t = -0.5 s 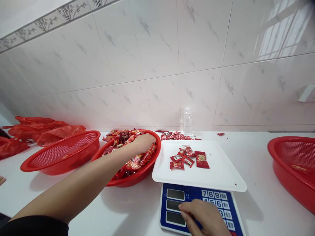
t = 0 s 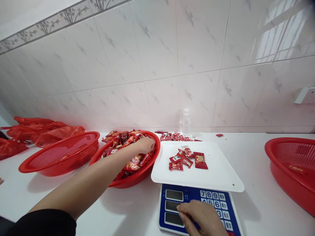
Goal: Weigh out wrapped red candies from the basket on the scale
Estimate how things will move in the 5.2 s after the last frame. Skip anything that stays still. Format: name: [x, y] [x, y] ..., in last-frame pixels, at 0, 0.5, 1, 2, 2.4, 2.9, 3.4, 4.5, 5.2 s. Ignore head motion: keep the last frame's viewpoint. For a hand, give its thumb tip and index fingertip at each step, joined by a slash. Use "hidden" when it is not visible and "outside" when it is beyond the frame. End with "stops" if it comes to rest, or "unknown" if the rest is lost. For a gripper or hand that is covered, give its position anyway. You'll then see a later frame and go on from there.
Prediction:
red candy packet with gold emblem: [200, 161] [200, 161] [200, 161] [200, 161] [200, 161] [200, 161] [203, 159] [189, 170] [189, 170]
left hand: [152, 149]/[152, 150] [152, 149]/[152, 147] [153, 137]/[155, 135] [154, 146]/[155, 147] [155, 145]/[155, 147] [181, 152]/[180, 146] [212, 169]/[205, 155] [159, 174]/[160, 174] [165, 189]/[165, 187]
right hand: [184, 214]/[179, 215] [183, 214]/[178, 216] [183, 214]/[179, 217] [183, 215]/[178, 218] [183, 216]/[178, 218] [183, 214]/[177, 216] [183, 214]/[177, 216] [191, 187]/[187, 185] [166, 162]/[161, 158]

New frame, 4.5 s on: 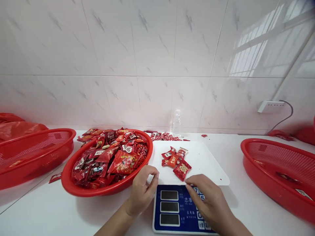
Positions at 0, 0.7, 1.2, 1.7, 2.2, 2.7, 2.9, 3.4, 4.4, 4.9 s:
left hand: [156, 176]/[158, 176] [163, 191]/[164, 189] [159, 194]/[162, 191] [149, 174]/[154, 178] [153, 189]/[157, 189] [156, 191]/[159, 193] [156, 197]/[160, 197] [159, 208]/[164, 203] [163, 206]/[166, 204] [158, 196]/[161, 199]
right hand: [190, 187]/[186, 185] [162, 163]/[157, 159] [145, 154]/[142, 157] [152, 146]/[154, 148] [142, 148]/[142, 145] [137, 154]/[137, 151] [128, 147]/[125, 142] [111, 162]/[111, 157] [115, 155]/[111, 159] [128, 137]/[130, 137]

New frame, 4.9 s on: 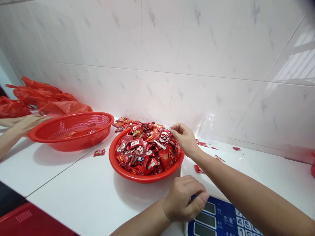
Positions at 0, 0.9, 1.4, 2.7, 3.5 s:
red and white candy packet: [163, 138] [187, 171] [186, 166] [189, 168] [192, 171]
bunch of small red candies: [199, 168] [210, 163] [202, 160] hidden hidden
few small red candy packets: hidden hidden hidden [222, 164] [210, 162]
left hand: [207, 199]/[208, 202] [192, 171]/[190, 166] [191, 167]/[188, 163] [195, 170]/[191, 165] [199, 174]/[196, 169]
right hand: [169, 128]/[169, 129] [219, 167]/[215, 157] [198, 166]/[196, 156] outside [201, 165]/[198, 164]

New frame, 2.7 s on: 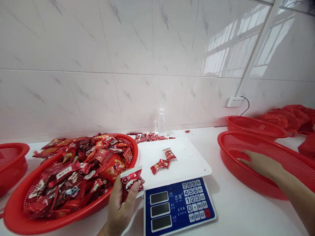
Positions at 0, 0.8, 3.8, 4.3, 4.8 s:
red and white candy packet: [131, 182] [133, 185] hidden hidden [177, 173]
blue digital scale with white tray: [173, 180] [173, 180] hidden [176, 174] [179, 176]
few small red candy packets: [163, 161] [155, 164] hidden hidden hidden
right hand: [237, 156]/[240, 153] [153, 168]/[152, 168] unknown

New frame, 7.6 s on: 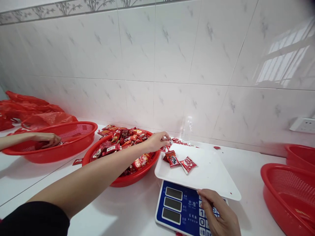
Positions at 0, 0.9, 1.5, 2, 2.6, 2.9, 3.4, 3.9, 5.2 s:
red and white candy packet: [188, 165] [196, 165] [200, 168] stops
red candy packet with black lettering: [172, 159] [178, 159] [183, 159] [181, 163] stops
small red patterned candy: [166, 145] hidden hidden [188, 157] stops
orange-red candy packet: hidden hidden hidden hidden hidden [153, 138] [177, 155] [175, 172] [175, 172]
left hand: [169, 142]/[169, 141] [203, 167]/[199, 156] [190, 166]/[185, 152] [159, 149]/[161, 142] [152, 142]/[154, 143] [154, 136]/[156, 136] [177, 150]/[179, 149] [193, 152]/[189, 154] [189, 167]/[185, 151]
right hand: [203, 201]/[199, 195] [203, 199]/[197, 194] [202, 202]/[197, 197] [201, 203]/[196, 198] [200, 201]/[195, 196] [200, 201]/[195, 196] [201, 201]/[195, 196] [200, 201]/[194, 196] [199, 203]/[192, 198]

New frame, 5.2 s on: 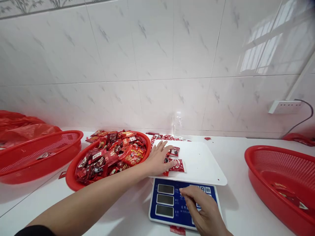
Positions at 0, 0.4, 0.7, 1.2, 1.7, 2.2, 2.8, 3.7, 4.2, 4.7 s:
left hand: [177, 163]/[174, 148] [185, 163]/[182, 155] [180, 164]/[179, 153] [182, 165]/[181, 154] [171, 180]/[167, 180] [173, 211]/[157, 211] [174, 217]/[159, 218] [179, 224]/[157, 232] [186, 230]/[168, 235] [177, 210]/[173, 212]
right hand: [187, 197]/[180, 194] [187, 196]/[180, 193] [187, 198]/[180, 195] [187, 198]/[180, 194] [187, 200]/[181, 193] [191, 204]/[186, 196] [189, 203]/[184, 196] unknown

